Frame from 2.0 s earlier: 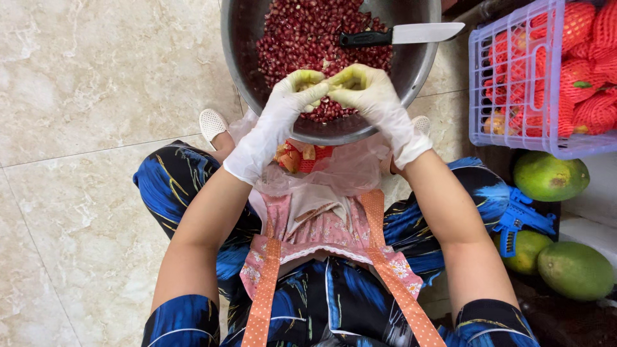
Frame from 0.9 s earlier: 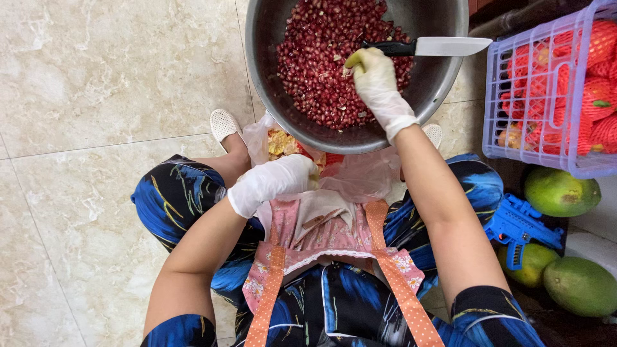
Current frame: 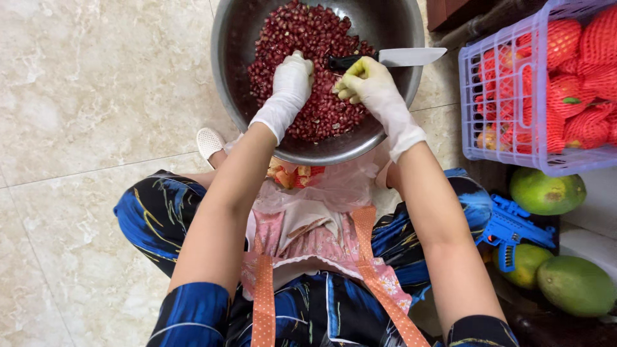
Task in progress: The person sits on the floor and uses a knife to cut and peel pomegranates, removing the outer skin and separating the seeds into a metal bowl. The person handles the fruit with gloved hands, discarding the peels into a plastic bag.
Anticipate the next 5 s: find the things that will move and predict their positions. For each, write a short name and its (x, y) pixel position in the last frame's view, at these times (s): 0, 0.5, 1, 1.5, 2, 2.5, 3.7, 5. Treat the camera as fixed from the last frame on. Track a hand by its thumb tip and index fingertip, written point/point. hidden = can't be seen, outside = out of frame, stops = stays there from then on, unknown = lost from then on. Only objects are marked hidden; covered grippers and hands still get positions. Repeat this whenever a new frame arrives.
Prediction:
left hand: (306, 79)/(304, 75) (320, 74)/(317, 74) (318, 74)/(319, 69) (308, 111)/(317, 107) (330, 82)/(332, 80) (308, 115)/(314, 117) (309, 73)/(311, 74) (338, 108)/(347, 114)
right hand: (344, 77)/(347, 78) (360, 88)/(361, 83) (353, 83)/(357, 74) (333, 83)/(336, 82) (347, 102)/(345, 97) (344, 112)/(338, 110) (314, 193)/(314, 192) (391, 118)/(324, 101)

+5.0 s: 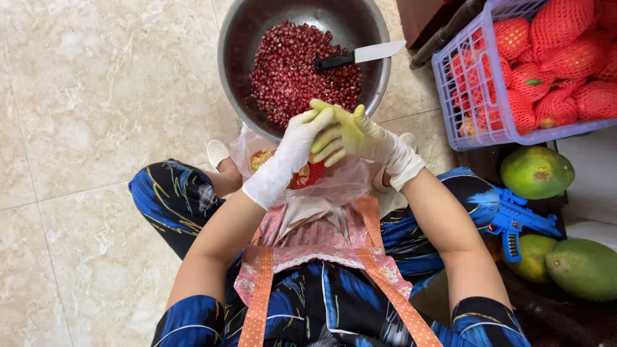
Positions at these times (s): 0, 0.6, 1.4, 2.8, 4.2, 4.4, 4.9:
pomegranate: hidden hidden hidden (523, 121) (523, 121) (523, 121) (514, 108)
red foam net sleeve: hidden hidden hidden (523, 121) (523, 121) (523, 121) (510, 110)
left hand: (326, 111)/(335, 116) (344, 116)/(349, 119) (320, 105)/(335, 100) (295, 99)/(293, 97) (311, 201)/(309, 193) (335, 192)/(336, 182) (366, 174)/(370, 167)
right hand: (365, 108)/(312, 105) (339, 115)/(327, 92) (390, 78)/(344, 61) (353, 113)/(347, 107) (492, 84)/(503, 74) (475, 107)/(517, 109) (473, 106)/(508, 117)

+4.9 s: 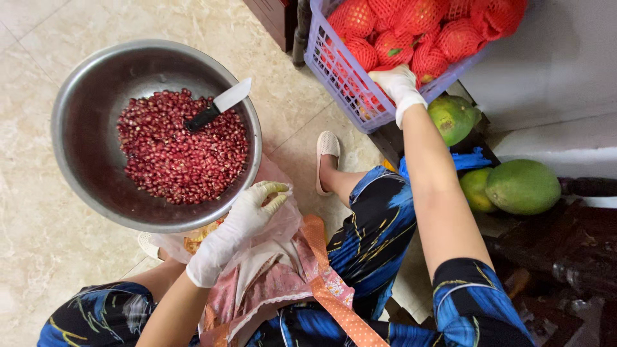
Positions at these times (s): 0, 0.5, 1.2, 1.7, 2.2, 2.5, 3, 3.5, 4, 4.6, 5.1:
black-handled knife: (219, 104) (219, 104) (219, 104) (219, 104) (219, 104) (219, 104) (219, 104) (228, 86) (247, 203) (253, 200) (249, 196)
pomegranate: (386, 80) (390, 59) (194, 199) (188, 203) (223, 196) (220, 168) (180, 183) (159, 169) (174, 169) (188, 167) (203, 175)
red foam net sleeve: (386, 80) (392, 58) (198, 203) (210, 218) (219, 208) (215, 208) (209, 232) stops
left hand: (283, 199)/(285, 188) (265, 178)/(265, 152) (199, 170)/(220, 154) (192, 196)/(204, 166) (240, 202)/(228, 183) (240, 222)/(219, 187) (191, 163)/(197, 142) (160, 167)/(175, 142) (206, 174)/(171, 142) (217, 175)/(177, 143) (178, 155)/(218, 153)
right hand: (365, 76)/(405, 71) (414, 40)/(417, 24) (234, 205)/(227, 203) (258, 206)/(253, 194) (244, 190)/(239, 150) (257, 146)/(255, 119) (253, 103)/(259, 103) (244, 80)/(241, 69) (239, 174)/(224, 136) (226, 173)/(216, 146) (244, 183)/(225, 148)

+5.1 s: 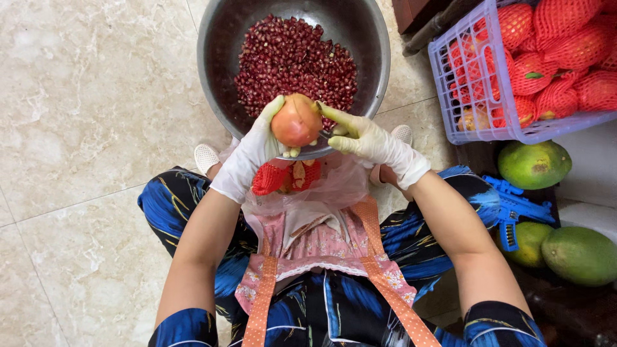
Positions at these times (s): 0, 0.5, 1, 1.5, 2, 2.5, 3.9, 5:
black-handled knife: (353, 152) (352, 149) (356, 148) (356, 148) (347, 146) (361, 131) (335, 147) (355, 135)
pomegranate: (296, 120) (297, 111) (298, 107) (300, 121) (304, 113) (269, 87) (253, 94) (253, 94)
pomegranate crown cap: hidden hidden hidden hidden (317, 85) (334, 77) (307, 101) (291, 106)
left hand: (278, 94)/(309, 108) (299, 116)/(290, 86) (290, 104)/(285, 82) (283, 100)/(311, 110) (290, 101)/(305, 101) (288, 108)/(262, 65) (295, 89)/(308, 87) (292, 116)/(290, 117)
right hand: (330, 143)/(321, 105) (328, 131)/(320, 95) (329, 123)/(320, 98) (335, 136)/(324, 100) (332, 94)/(329, 112) (358, 78)/(350, 99) (326, 96)/(317, 113) (353, 85)/(337, 84)

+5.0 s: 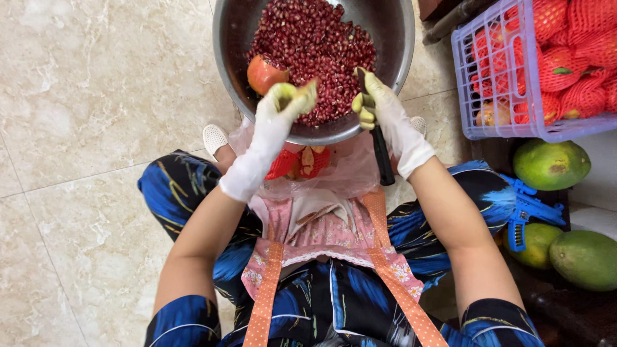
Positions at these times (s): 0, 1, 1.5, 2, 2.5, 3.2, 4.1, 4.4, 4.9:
black-handled knife: (374, 125) (361, 148) (357, 148) (361, 143) (367, 137) (363, 139) (358, 144) (365, 140) (365, 148)
pomegranate: (268, 74) (287, 79) (307, 82) (307, 90) (310, 93) (309, 85) (315, 79) (310, 87) (305, 79)
left hand: (306, 102)/(304, 103) (294, 75)/(265, 42) (306, 66)/(301, 59) (305, 73)/(310, 60) (292, 64)/(319, 80) (297, 70)/(301, 58) (317, 79)/(304, 50) (302, 75)/(309, 66) (299, 70)/(290, 54)
right hand: (371, 73)/(354, 72) (341, 104)/(326, 94) (335, 112)/(327, 83) (333, 119)/(329, 78) (340, 117)/(336, 79) (332, 118)/(331, 74) (336, 113)/(329, 83) (335, 123)/(333, 81) (338, 122)/(334, 87)

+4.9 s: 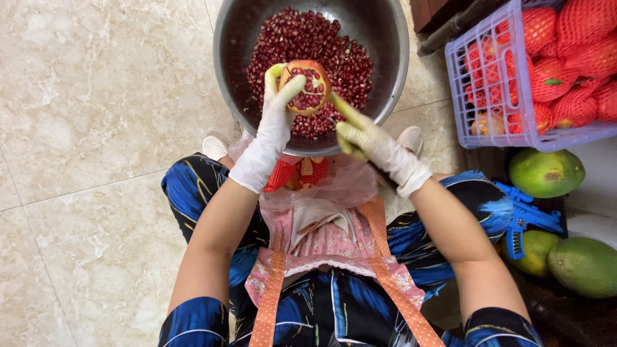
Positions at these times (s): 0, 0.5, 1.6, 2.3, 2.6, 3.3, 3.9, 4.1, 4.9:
black-handled knife: (364, 154) (353, 155) (356, 156) (363, 142) (374, 132) (346, 125) (354, 131) (349, 136) (347, 132)
pomegranate: (305, 88) (309, 91) (306, 90) (306, 105) (296, 91) (317, 84) (319, 95) (324, 89) (318, 95)
left hand: (299, 79)/(289, 64) (318, 90)/(295, 61) (305, 81)/(296, 63) (288, 74)/(320, 96) (285, 72)/(296, 73) (309, 89)/(294, 62) (310, 82)/(308, 79) (331, 114)/(310, 74) (323, 123)/(308, 78)
right hand: (337, 129)/(334, 96) (327, 124)/(325, 91) (332, 118)/(320, 91) (328, 132)/(327, 83) (343, 104)/(347, 71) (345, 59)/(329, 92) (322, 95)/(330, 76) (318, 94)/(338, 67) (322, 86)/(322, 89)

